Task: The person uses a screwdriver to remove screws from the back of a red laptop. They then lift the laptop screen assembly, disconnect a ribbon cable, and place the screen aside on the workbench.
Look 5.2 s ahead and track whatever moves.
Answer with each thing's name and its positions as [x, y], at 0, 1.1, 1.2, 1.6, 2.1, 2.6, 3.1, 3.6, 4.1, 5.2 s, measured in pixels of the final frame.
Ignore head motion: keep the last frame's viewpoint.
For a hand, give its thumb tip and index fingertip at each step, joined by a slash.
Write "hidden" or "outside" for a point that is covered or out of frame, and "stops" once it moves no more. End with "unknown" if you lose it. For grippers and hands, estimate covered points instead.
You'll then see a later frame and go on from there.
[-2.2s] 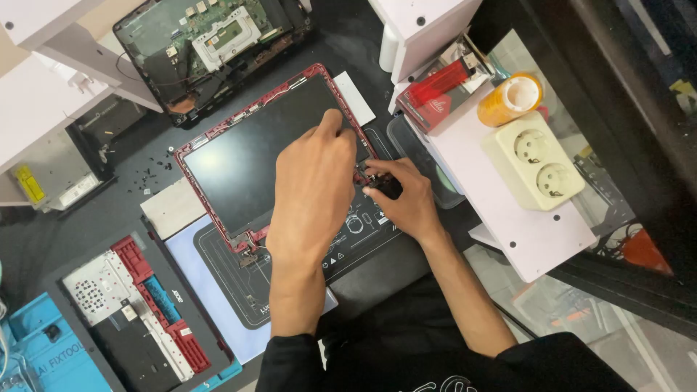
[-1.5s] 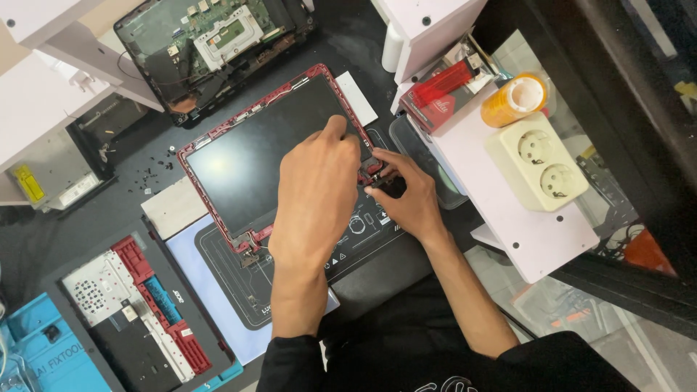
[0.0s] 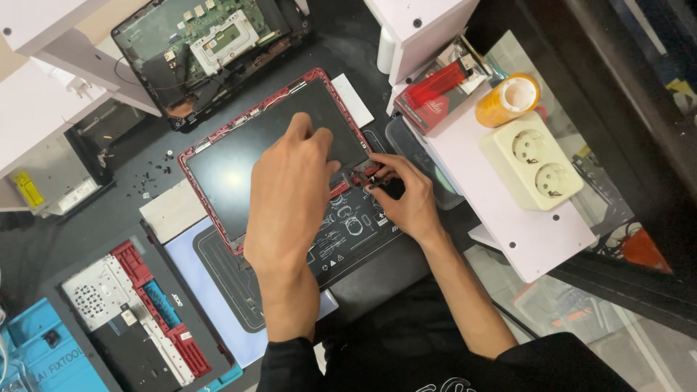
black-handled screwdriver: [335, 169] [329, 168] [326, 166] [315, 162] [322, 162] [324, 162] [327, 163] [334, 168] [334, 168] [342, 165]
left hand: [332, 168]/[318, 157] [326, 162]/[308, 161] [323, 174]/[311, 156] [314, 160]/[297, 162] [316, 161]/[304, 162] [321, 160]/[307, 159] [321, 160]/[306, 162] [325, 163]/[312, 164] [324, 163]/[313, 163] [331, 160]/[323, 157]
right hand: [372, 190]/[373, 154] [375, 188]/[373, 155] [376, 187]/[375, 154] [388, 189]/[377, 158] [383, 187]/[374, 160] stops

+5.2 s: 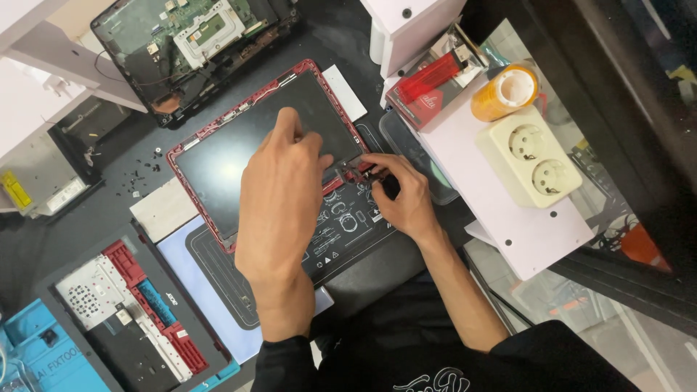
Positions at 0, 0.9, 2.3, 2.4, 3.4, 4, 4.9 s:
black-handled screwdriver: [332, 166] [322, 159] [201, 163] [190, 165] [111, 103] [109, 79] [120, 68]
metal laptop hinge: [368, 176] [366, 175] [362, 180] [364, 179] [181, 126] [165, 100] [173, 109]
left hand: [320, 160]/[312, 157] [316, 154]/[296, 153] [193, 162]/[177, 168] [172, 165]/[158, 173] [105, 138]/[111, 147] [122, 95]/[168, 124] [148, 96]/[170, 123]
right hand: [377, 183]/[367, 156] [367, 179]/[367, 160] [361, 187]/[364, 168] [363, 186]/[365, 170] [193, 139]/[186, 110] [174, 112]/[165, 85] [178, 98]/[162, 79]

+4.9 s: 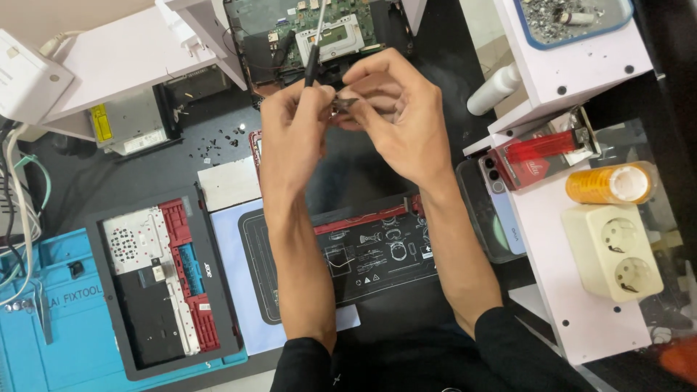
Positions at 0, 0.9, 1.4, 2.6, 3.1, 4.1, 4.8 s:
black-handled screwdriver: [314, 57] [318, 50] [329, 51] [221, 93] [196, 102] [201, 169] [238, 213]
metal laptop hinge: [341, 106] [352, 88] [355, 83] [331, 77] [271, 84] hidden hidden
left hand: [324, 87]/[328, 116] [333, 83]/[338, 96] [341, 82]/[339, 90] [244, 122]/[241, 129] [217, 126]/[221, 144] [186, 174]/[178, 172] [237, 204]/[234, 208]
right hand: [351, 98]/[350, 79] [379, 76]/[351, 110] [359, 97]/[343, 124] [336, 89]/[338, 85] [275, 86]/[279, 73] [321, 215]/[319, 191] [307, 248]/[297, 232]

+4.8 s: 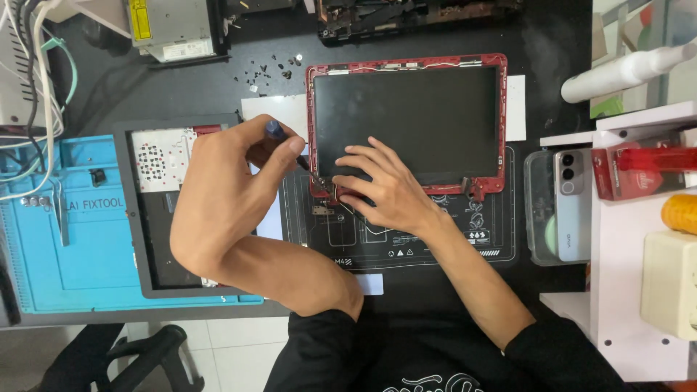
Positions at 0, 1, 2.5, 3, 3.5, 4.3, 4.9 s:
black-handled screwdriver: [293, 151] [281, 133] [309, 148] [312, 152] [312, 151] [320, 156] [321, 152]
left hand: [297, 140]/[288, 144] [274, 109]/[268, 116] [309, 130]/[296, 134] [311, 136]/[300, 137] [310, 135]/[300, 138] [317, 149]/[312, 141] [321, 138]/[309, 139]
right hand: [345, 204]/[338, 184] [349, 198]/[349, 174] [344, 199]/[342, 171] [342, 204]/[341, 177] stops

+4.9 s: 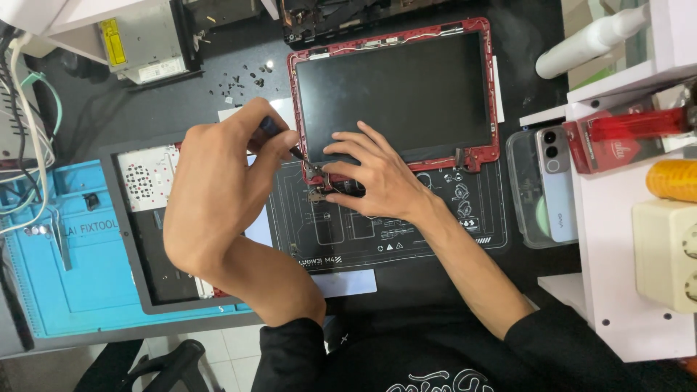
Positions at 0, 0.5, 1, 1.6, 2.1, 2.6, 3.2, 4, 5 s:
black-handled screwdriver: [292, 147] [301, 160] [302, 168] [298, 163] [294, 166] [285, 167] [274, 169] [270, 176] [267, 181]
left hand: [290, 133]/[279, 135] [299, 152]/[291, 150] [314, 162]/[292, 170] [311, 134]/[275, 169] [310, 170]/[302, 159] [291, 167]/[278, 152] [298, 167]/[275, 151] [286, 173]/[271, 140] [275, 164]/[258, 153]

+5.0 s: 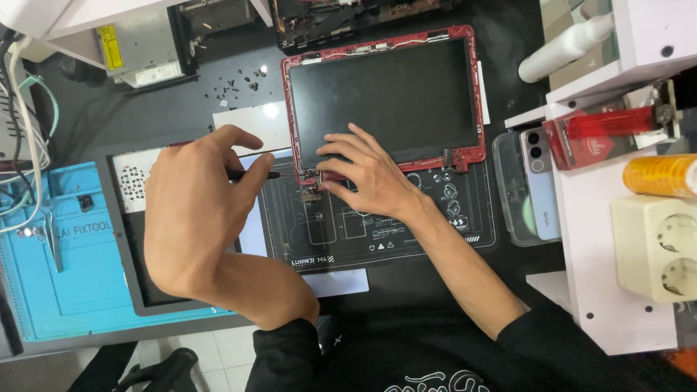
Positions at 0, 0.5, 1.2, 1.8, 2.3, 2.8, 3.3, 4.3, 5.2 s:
black-handled screwdriver: [259, 174] [263, 167] [260, 169] [263, 173] [262, 170] [257, 169] [258, 171] [271, 164] [261, 161]
left hand: [267, 158]/[251, 147] [269, 152]/[259, 139] [275, 172]/[262, 151] [280, 171]/[265, 142] [277, 169]/[264, 137] [279, 163]/[261, 134] [277, 164]/[256, 131] [272, 149]/[252, 129] [274, 162]/[261, 153]
right hand: [326, 191]/[322, 171] [326, 191]/[323, 175] [327, 190]/[324, 175] [326, 190]/[324, 175] [327, 191]/[323, 175] [327, 190]/[324, 175] [328, 190]/[323, 174] [330, 172]/[331, 164] [328, 175]/[327, 159]

